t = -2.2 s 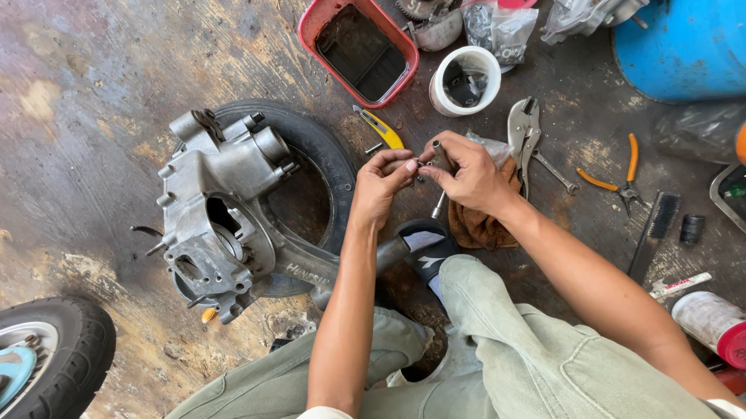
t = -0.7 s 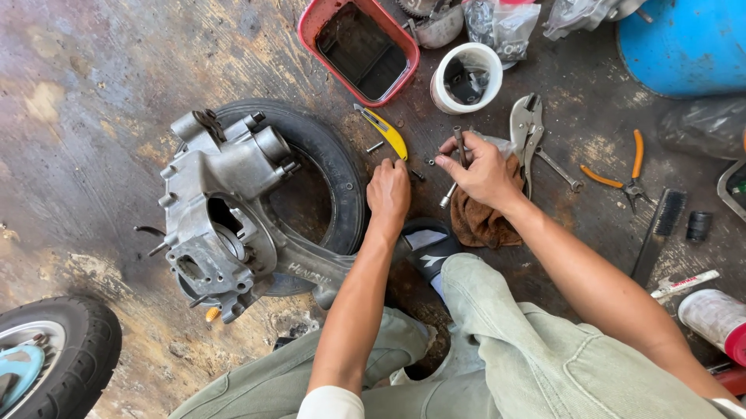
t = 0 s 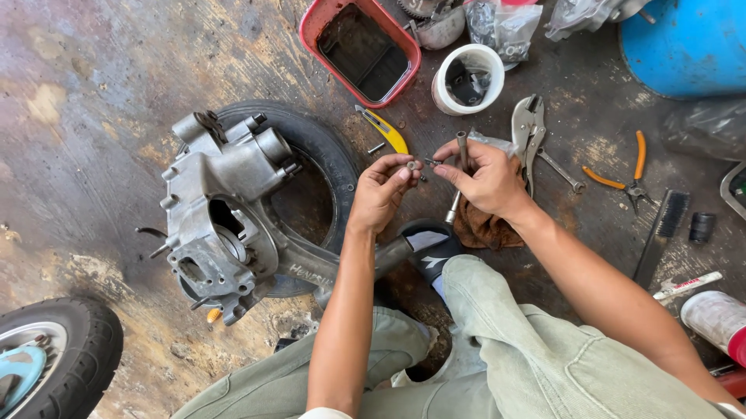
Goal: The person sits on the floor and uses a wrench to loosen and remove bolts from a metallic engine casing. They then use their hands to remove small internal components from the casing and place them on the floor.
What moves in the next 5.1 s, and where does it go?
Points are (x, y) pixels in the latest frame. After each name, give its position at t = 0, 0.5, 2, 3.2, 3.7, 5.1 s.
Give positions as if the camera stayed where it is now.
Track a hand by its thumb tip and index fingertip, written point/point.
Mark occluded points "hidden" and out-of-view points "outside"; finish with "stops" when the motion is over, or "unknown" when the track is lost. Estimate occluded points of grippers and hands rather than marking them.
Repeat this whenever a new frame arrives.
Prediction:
metal socket wrench: (460, 178) (454, 183) (425, 174) stops
round metal cover plate: hidden hidden hidden outside (160, 284) (147, 208)
left hand: (407, 171)/(408, 156) (414, 170)/(416, 155) (396, 170)/(396, 163) (121, 376)/(65, 360) (180, 262)/(178, 256) (196, 206)/(182, 158)
right hand: (439, 168)/(438, 156) (431, 175)/(431, 166) (453, 170)/(446, 152) outside (173, 314)/(170, 307) (192, 181)/(165, 114)

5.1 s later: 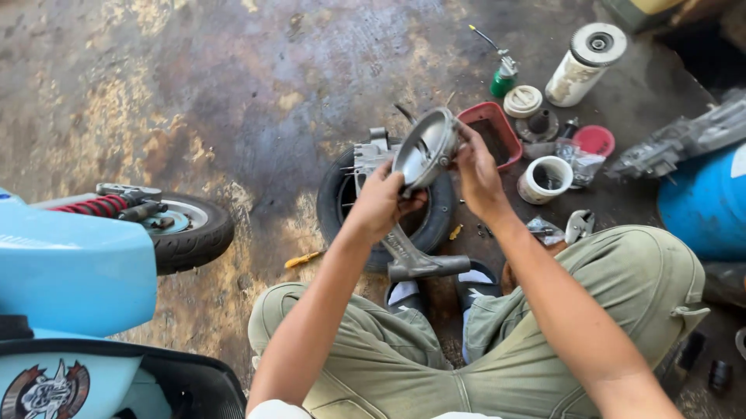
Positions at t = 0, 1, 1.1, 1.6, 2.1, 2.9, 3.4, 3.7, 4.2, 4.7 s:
metal engine casing: (375, 175) (388, 185) (386, 185) (388, 180) (388, 177) stops
round metal cover plate: (424, 150) (419, 189) (415, 188) (406, 187) (399, 184) stops
left hand: (402, 176)/(398, 157) (356, 168)/(360, 159) (366, 174)/(368, 162) (376, 181)/(377, 167) stops
right hand: (460, 147)/(449, 125) (411, 193)/(420, 186) (405, 197)/(415, 189) (397, 192)/(402, 185) (390, 191)/(396, 179) (392, 185)/(394, 179) (393, 181)/(393, 191) (393, 176)/(394, 193) (391, 180)/(394, 186) (389, 182)/(393, 185)

